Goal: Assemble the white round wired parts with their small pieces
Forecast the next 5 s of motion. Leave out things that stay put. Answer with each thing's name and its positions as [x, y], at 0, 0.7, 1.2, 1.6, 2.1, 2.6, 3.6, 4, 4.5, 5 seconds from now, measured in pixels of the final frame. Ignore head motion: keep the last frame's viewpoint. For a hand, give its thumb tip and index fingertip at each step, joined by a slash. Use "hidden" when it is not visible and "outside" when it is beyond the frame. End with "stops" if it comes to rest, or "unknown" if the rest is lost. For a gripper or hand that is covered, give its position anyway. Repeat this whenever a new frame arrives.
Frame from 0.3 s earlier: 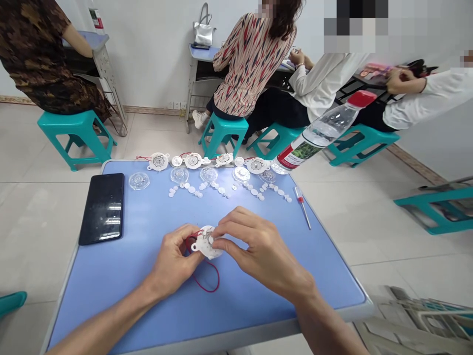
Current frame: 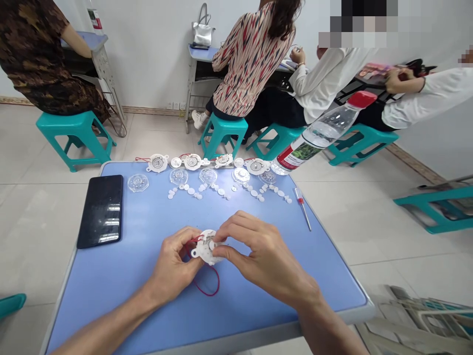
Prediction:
right hand: [215, 243]/[216, 248] [216, 245]/[213, 247] [219, 249]/[217, 248] [218, 243]/[214, 248] [220, 245]/[218, 255] [218, 247]/[214, 257] [214, 243]/[207, 251] [214, 245]/[206, 247] stops

